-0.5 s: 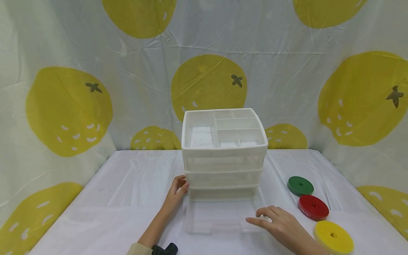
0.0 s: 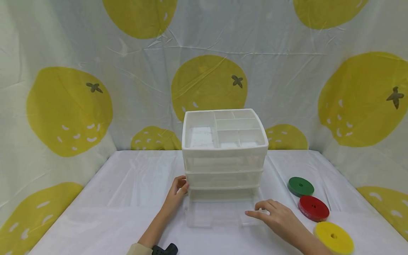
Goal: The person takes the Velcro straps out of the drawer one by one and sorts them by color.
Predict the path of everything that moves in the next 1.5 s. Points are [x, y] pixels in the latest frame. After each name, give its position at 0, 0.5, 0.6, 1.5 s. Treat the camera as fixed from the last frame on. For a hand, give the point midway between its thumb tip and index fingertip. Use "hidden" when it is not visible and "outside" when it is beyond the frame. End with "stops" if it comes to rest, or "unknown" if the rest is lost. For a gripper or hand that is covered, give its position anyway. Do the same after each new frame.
clear plastic drawer: [224, 208] [223, 202] [223, 201] [223, 195]
right hand: [258, 221] [254, 209] [254, 206] [251, 192]

